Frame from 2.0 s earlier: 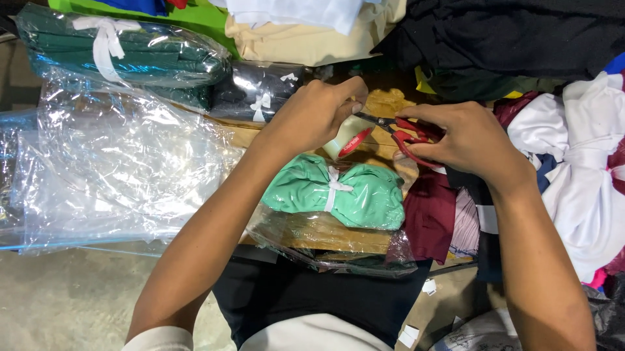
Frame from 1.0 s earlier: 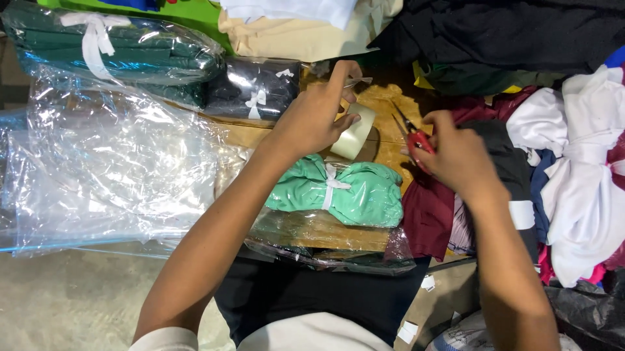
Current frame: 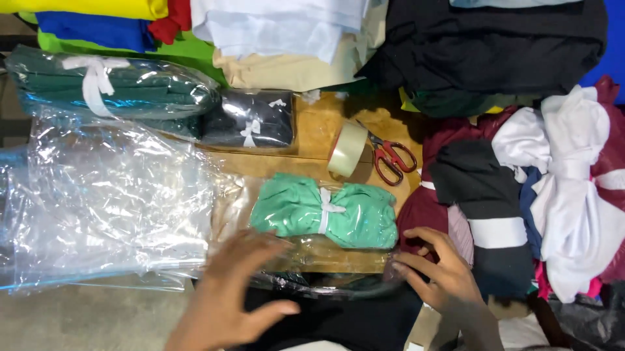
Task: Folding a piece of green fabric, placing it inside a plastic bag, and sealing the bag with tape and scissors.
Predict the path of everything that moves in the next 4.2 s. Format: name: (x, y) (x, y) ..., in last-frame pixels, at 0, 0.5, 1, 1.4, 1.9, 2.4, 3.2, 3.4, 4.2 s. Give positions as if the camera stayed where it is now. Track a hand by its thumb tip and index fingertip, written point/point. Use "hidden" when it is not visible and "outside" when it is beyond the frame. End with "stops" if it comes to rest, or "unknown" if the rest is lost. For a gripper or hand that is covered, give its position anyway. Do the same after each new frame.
left hand: (299, 311)/(289, 244) (408, 324)/(410, 320) (372, 298)/(392, 274) (381, 307)/(404, 291) (367, 294)/(391, 278) (374, 293)/(397, 274) (393, 258)/(410, 230) (394, 245)/(403, 213) (393, 239)/(399, 208)
right hand: (398, 268)/(394, 255) (396, 233)/(395, 233) (393, 226)/(393, 226) (395, 218)/(392, 222) (398, 217)/(398, 219) (394, 216)/(395, 217) (389, 217)/(392, 212) (402, 212)/(391, 206) (403, 222)/(409, 197)

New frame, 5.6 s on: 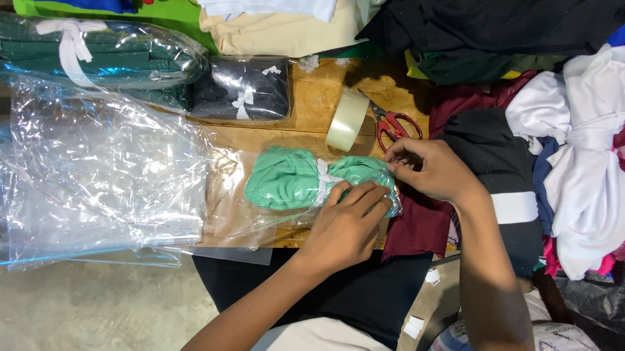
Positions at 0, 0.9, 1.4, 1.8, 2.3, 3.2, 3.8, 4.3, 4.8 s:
left hand: (377, 215)/(391, 204) (377, 218)/(391, 204) (377, 247)/(387, 235) (320, 264)/(332, 256) (314, 243)/(322, 231) (315, 181)/(318, 164) (315, 165)/(309, 168) (310, 164)/(313, 162) (305, 166)/(313, 159)
right hand: (391, 168)/(384, 162) (380, 170)/(373, 164) (385, 175)/(376, 161) (373, 201)/(367, 192) (347, 210)/(345, 193) (350, 201)/(342, 190) (349, 197)/(343, 184) (341, 194)/(333, 168) (331, 197)/(329, 163)

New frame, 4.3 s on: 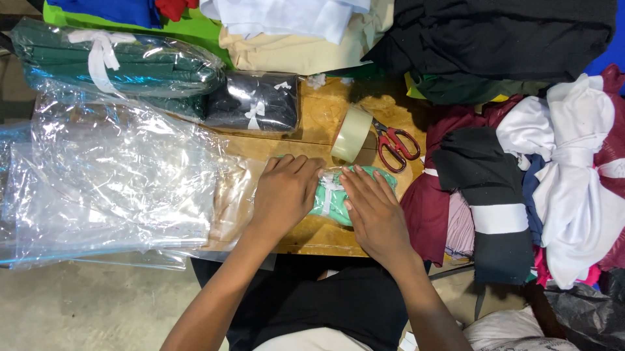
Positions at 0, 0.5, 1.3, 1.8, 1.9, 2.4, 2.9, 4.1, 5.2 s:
left hand: (319, 172)/(321, 171) (313, 174)/(321, 168) (324, 221)/(338, 208) (333, 197)/(326, 171) (332, 191)/(324, 169) (329, 181)/(324, 178) (326, 177)/(328, 176) (331, 201)/(332, 183) (357, 137)/(354, 90)
right hand: (347, 201)/(340, 176) (337, 204)/(335, 172) (339, 204)/(336, 174) (341, 200)/(339, 174) (341, 199)/(340, 175) (341, 195)/(340, 173) (333, 207)/(336, 175) (367, 178)/(362, 154) (367, 114)/(365, 113)

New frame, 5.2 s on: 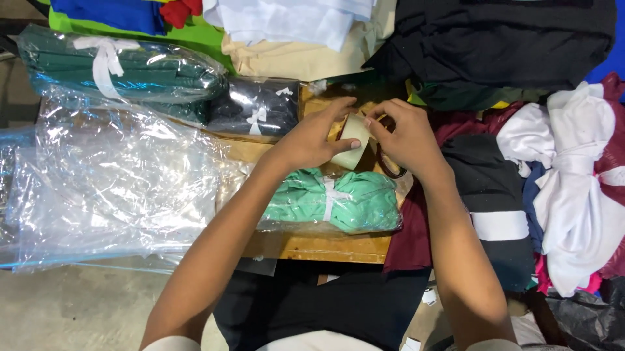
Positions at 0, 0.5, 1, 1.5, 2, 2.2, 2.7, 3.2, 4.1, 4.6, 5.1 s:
red-handled scissors: (391, 156) (391, 156) (391, 156) (391, 156) (391, 156) (391, 156) (391, 156) (391, 156) (389, 142) (391, 144) (407, 141)
left hand: (359, 143)/(356, 97) (358, 144)/(356, 102) (357, 146)/(355, 104) (358, 143)/(360, 113) (359, 143)/(360, 112) (358, 148)/(346, 123) (360, 146)/(367, 122) (358, 148)/(365, 109) (361, 150)/(368, 113) stops
right hand: (369, 121)/(367, 119) (370, 122)/(369, 120) (369, 122)/(369, 121) (369, 125)/(361, 122) (372, 126)/(367, 125) (371, 118)/(368, 118) (373, 113)/(369, 117) (373, 112)/(369, 113) (392, 141)/(390, 131) (394, 160)/(403, 134) (401, 157)/(416, 136)

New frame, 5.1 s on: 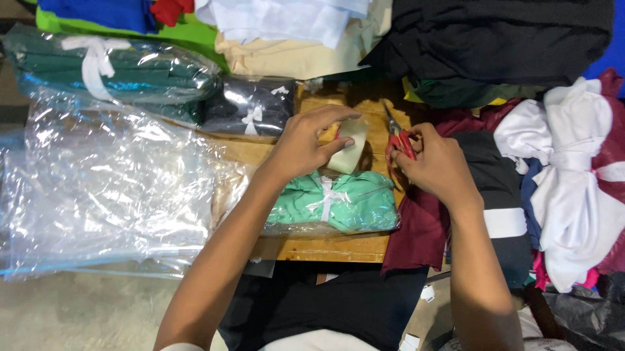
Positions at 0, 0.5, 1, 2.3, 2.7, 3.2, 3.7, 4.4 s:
roll of clear tape: (347, 146) (344, 150) (346, 150) (348, 148) (347, 146) (347, 145) (341, 135) (362, 138)
red-handled scissors: (399, 140) (407, 152) (403, 144) (409, 149) (403, 147) (387, 145) (395, 151) (395, 151)
left hand: (351, 139)/(359, 113) (350, 147)/(355, 119) (353, 144)/(358, 118) (354, 143)/(362, 104) (351, 135)/(359, 94) (353, 134)/(361, 102) (340, 127)/(350, 100) (319, 182)/(324, 157)
right hand: (395, 155)/(410, 134) (414, 175)/(415, 132) (406, 163)/(399, 129) (415, 164)/(407, 141) (394, 161)/(403, 136) (387, 156)/(391, 143) (341, 153)/(349, 136) (372, 168)/(344, 165)

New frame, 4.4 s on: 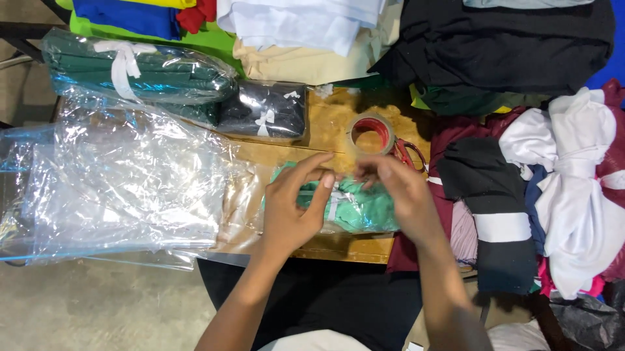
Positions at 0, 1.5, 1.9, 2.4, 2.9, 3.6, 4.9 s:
left hand: (329, 178)/(335, 154) (341, 209)/(342, 187) (349, 265)/(356, 257) (340, 260)/(352, 251) (335, 254)/(342, 244) (341, 234)/(343, 204) (347, 205)/(342, 184)
right hand: (379, 166)/(353, 165) (378, 201)/(368, 205) (391, 201)/(403, 183) (364, 206)/(374, 178) (361, 199)/(371, 175) (360, 193)/(368, 174) (363, 188)/(373, 169)

